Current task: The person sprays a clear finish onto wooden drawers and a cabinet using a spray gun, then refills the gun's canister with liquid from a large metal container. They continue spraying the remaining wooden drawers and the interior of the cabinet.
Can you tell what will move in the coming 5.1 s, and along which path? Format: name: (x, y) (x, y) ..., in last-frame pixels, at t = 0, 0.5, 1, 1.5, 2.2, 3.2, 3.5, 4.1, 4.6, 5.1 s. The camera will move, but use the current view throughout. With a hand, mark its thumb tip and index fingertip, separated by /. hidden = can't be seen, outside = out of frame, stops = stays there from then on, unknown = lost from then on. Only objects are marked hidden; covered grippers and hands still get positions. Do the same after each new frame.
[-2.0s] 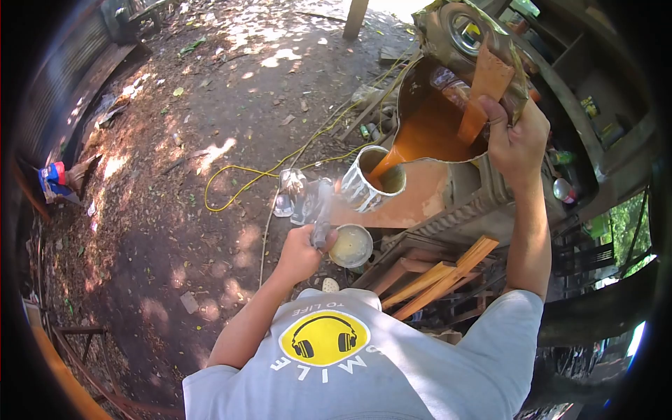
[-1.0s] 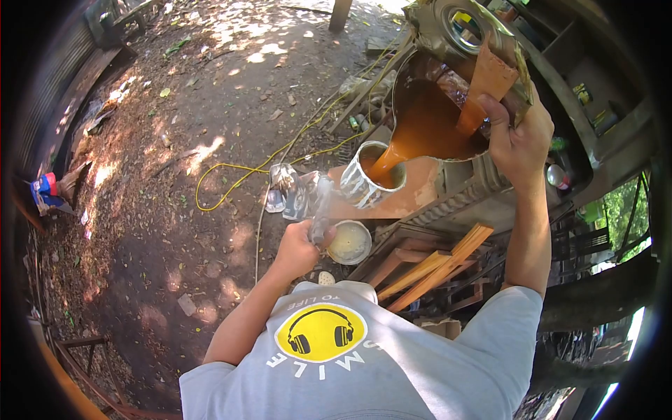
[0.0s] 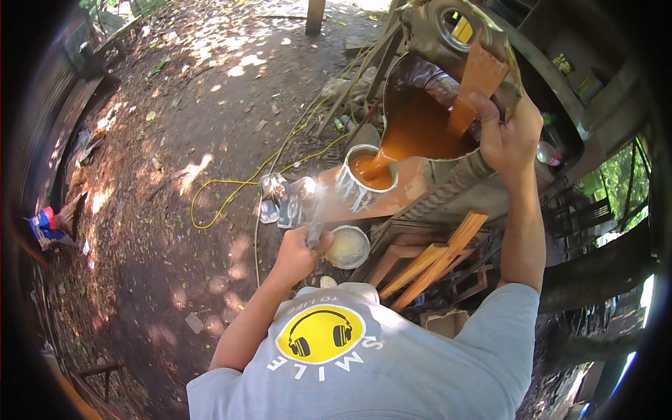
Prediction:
green metal can with wooden stir stick: (445, 86) (465, 105) (509, 72) (513, 76) (283, 100) hidden hidden hidden hidden hidden
metal spray gun with paint cup: (336, 194) (328, 169) (275, 162) (213, 176) (122, 261) (54, 271) (42, 276) hidden hidden hidden
round metal cup lid: (346, 247) (352, 221) (309, 212) (252, 220) (149, 279) (29, 256) hidden hidden hidden hidden
tan air hose: (256, 254) (268, 270) (282, 286) (240, 292) (159, 317) (78, 345) (61, 340) hidden hidden hidden
left hand: (331, 234)/(327, 241) (331, 212)/(327, 217) (288, 205)/(283, 215) (230, 217)/(232, 229) (136, 287)/(144, 289) (60, 272)/(65, 274) (47, 277)/(50, 279) (34, 288)/(36, 290) unknown
right hand: (475, 95)/(483, 73) (502, 76)/(501, 78) (558, 62)/(555, 74) (544, 57)/(553, 71) (143, 256)/(139, 270) (34, 261)/(28, 262) unknown

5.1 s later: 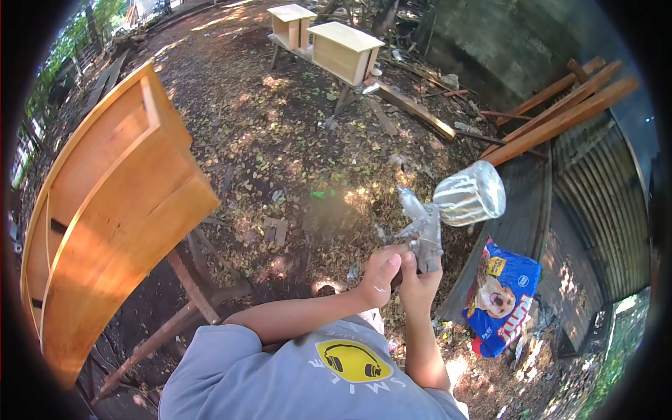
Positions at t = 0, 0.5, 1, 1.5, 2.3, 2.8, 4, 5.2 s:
metal spray gun with paint cup: (441, 215) (458, 88) (443, 51) (447, 22) (428, 54) (411, 46) (296, 25) (209, 49)
round metal cup lid: (489, 190) (484, 75) (459, 41) (456, 10) (435, 48) (414, 37) (297, 14) (211, 39)
tan air hose: (314, 349) (430, 117) (391, 93) (393, 62) (407, 62) (400, 63) (297, 46) (193, 80)
plastic bottle with orange label: (372, 80) (372, 80) (372, 80) (372, 80) (371, 75) (373, 77) (270, 90) (142, 113)
left hand: (395, 256)/(413, 260) (449, 110)/(448, 108) (348, 131)/(343, 132) (351, 100)/(345, 104) (367, 88)/(357, 85) (377, 92)/(370, 92) (278, 109)/(279, 113) (152, 129)/(146, 135)
right hand: (404, 253)/(414, 236) (442, 98)/(441, 96) (433, 54)/(433, 54) (439, 26)/(439, 27) (425, 54)/(425, 59) (411, 49)/(411, 52) (299, 30)/(298, 32) (208, 51)/(210, 53)

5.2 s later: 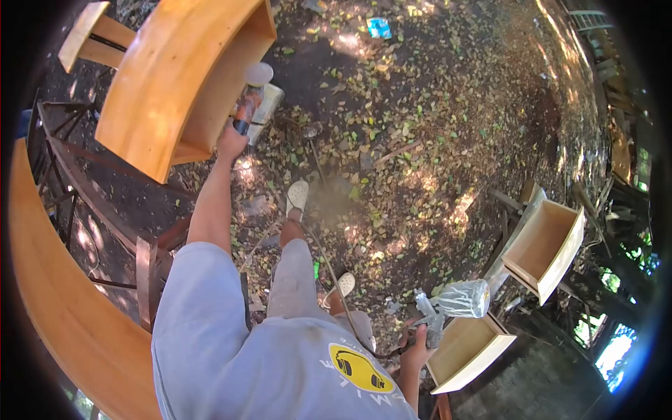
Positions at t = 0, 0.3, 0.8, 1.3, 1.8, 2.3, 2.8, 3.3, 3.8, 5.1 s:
metal spray gun with paint cup: (443, 308) (428, 291) (430, 297) (486, 357) (469, 389) (467, 406) (463, 415) outside (451, 364) (444, 360)
round metal cup lid: (481, 298) (466, 275) (465, 287) (508, 357) (489, 393) (481, 414) outside outside (452, 369) (446, 365)
tan air hose: (341, 299) (345, 295) (372, 308) (438, 373) (437, 378) (437, 382) (436, 384) (435, 356) (462, 314) (452, 326)
plastic bottle with orange label: (250, 98) (250, 93) (258, 95) (261, 109) (261, 109) hidden hidden hidden hidden hidden
left hand: (246, 138)/(233, 125) (249, 130)/(235, 119) (249, 142)/(243, 137) (427, 296)/(436, 288) (484, 408)/(507, 401) outside (413, 359)/(415, 351) (413, 266)/(409, 255) (476, 250)/(475, 242) (463, 283)/(463, 274)
right hand: (423, 325)/(420, 321) (408, 309)/(406, 304) (408, 316)/(404, 311) (462, 370)/(468, 358) (452, 399)/(463, 392) (452, 413)/(460, 409) (463, 410)/(464, 408) outside (448, 361)/(449, 363) (442, 358)/(439, 357)

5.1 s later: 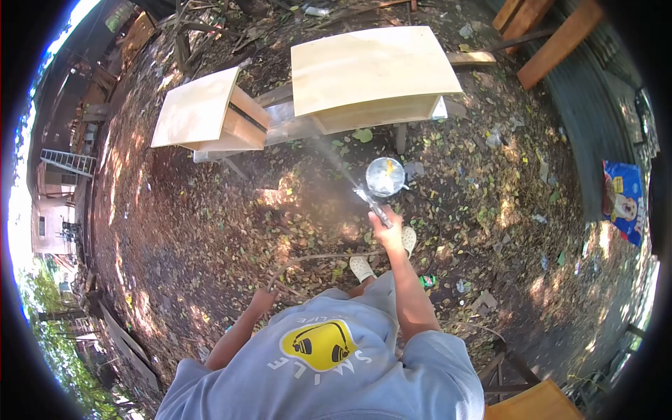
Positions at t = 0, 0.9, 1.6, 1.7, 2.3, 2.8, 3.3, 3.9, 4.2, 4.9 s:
metal spray gun with paint cup: (377, 195) (392, 179) (445, 171) (442, 171) (381, 169) (447, 164) (469, 189) (374, 182) (460, 171) (409, 121)
round metal cup lid: (385, 175) (404, 162) (465, 156) (461, 155) (388, 144) (462, 144) (497, 179) (389, 157) (484, 143) (421, 74)
tan air hose: (320, 256) (322, 255) (331, 248) (331, 246) (321, 266) (342, 247) (353, 242) (324, 257) (344, 252) (337, 258)
left hand: (278, 290)/(273, 302) (283, 290)/(281, 301) (288, 293)/(283, 301) (288, 290)/(285, 298) (281, 311)/(276, 320) (292, 288)/(289, 299) (297, 281)/(292, 286) (282, 293)/(278, 299) (295, 280)/(291, 288) (288, 283)/(288, 288)
right hand: (371, 213)/(376, 211) (384, 200)/(387, 200) (426, 183)/(428, 188) (424, 182)/(425, 187) (371, 185)/(375, 187) (430, 175)/(434, 176) (448, 205)/(447, 210) (365, 209)/(369, 207) (438, 193)/(439, 196) (394, 151)/(394, 163)

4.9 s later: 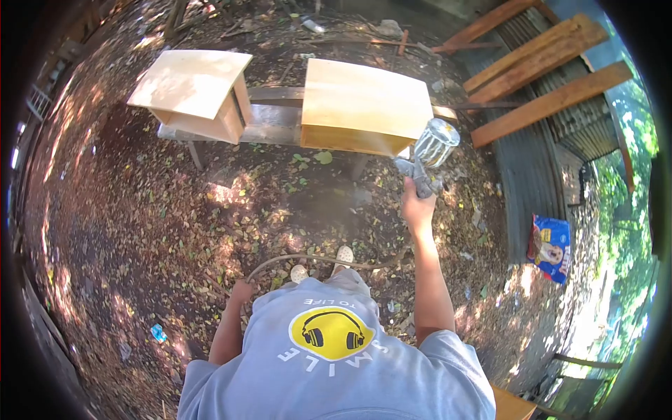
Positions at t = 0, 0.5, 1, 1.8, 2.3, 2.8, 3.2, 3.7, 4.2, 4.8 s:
metal spray gun with paint cup: (424, 161) (425, 131) (480, 144) (448, 109) (478, 119) (405, 68) (474, 98) (428, 67) (447, 68) (449, 63)
round metal cup lid: (443, 132) (438, 100) (496, 119) (457, 78) (490, 95) (410, 39) (481, 74) (432, 40) (448, 44) (452, 40)
tan air hose: (326, 259) (339, 252) (365, 243) (359, 233) (385, 233) (362, 213) (398, 218) (386, 201) (402, 194) (395, 183)
left hand: (254, 282)/(252, 287) (262, 279)/(258, 282) (280, 261)/(276, 268) (272, 261)/(268, 266) (292, 263)/(287, 266) (273, 281)/(268, 284) (304, 260)/(297, 263) (291, 264)/(284, 273) (308, 256)/(300, 263) (295, 247)/(291, 253)
right hand: (407, 179)/(403, 187) (412, 148)/(412, 156) (465, 151)/(466, 156) (435, 124)/(436, 126) (466, 130)/(465, 136) (398, 84)/(401, 93) (464, 108)/(465, 118) (419, 80)/(424, 89) (437, 80)/(441, 88) (440, 73)/(443, 81)

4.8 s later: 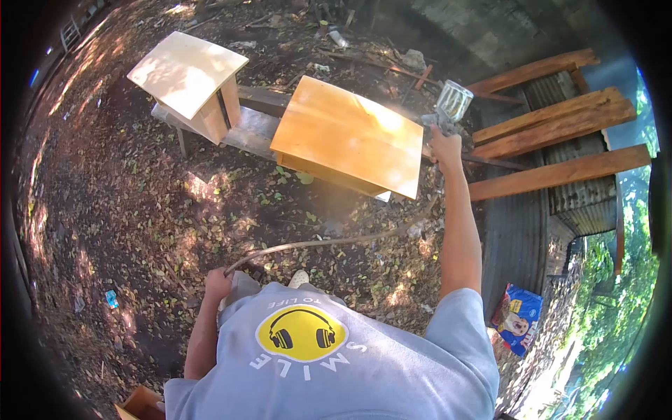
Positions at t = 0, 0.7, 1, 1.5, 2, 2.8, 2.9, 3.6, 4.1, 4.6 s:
metal spray gun with paint cup: (446, 117) (271, 74) (249, 110) (259, 84) (197, 132) (200, 156) (203, 155) (180, 107) (223, 82) (241, 83)
round metal cup lid: (458, 90) (299, 41) (275, 91) (285, 76) (216, 131) (215, 145) (217, 144) (197, 94) (241, 70) (255, 67)
tan air hose: (341, 240) (178, 203) (155, 188) (149, 139) (141, 138) (142, 163) (140, 162) (146, 135) (134, 122) (146, 129)
left hand: (233, 272)/(229, 275) (143, 264)/(143, 273) (127, 256)/(126, 263) (105, 206)/(101, 213) (101, 159)/(96, 163) (112, 152)/(111, 154) (110, 150)/(109, 152) (124, 149)/(116, 150) (112, 140)/(104, 142) (113, 141)/(105, 145)
right hand: (432, 126)/(434, 137) (244, 100)/(241, 104) (226, 122)/(229, 124) (233, 88)/(242, 92) (179, 128)/(189, 133) (180, 175)/(195, 167) (185, 174)/(198, 165) (167, 120)/(179, 115) (202, 100)/(212, 102) (224, 104)/(230, 102)

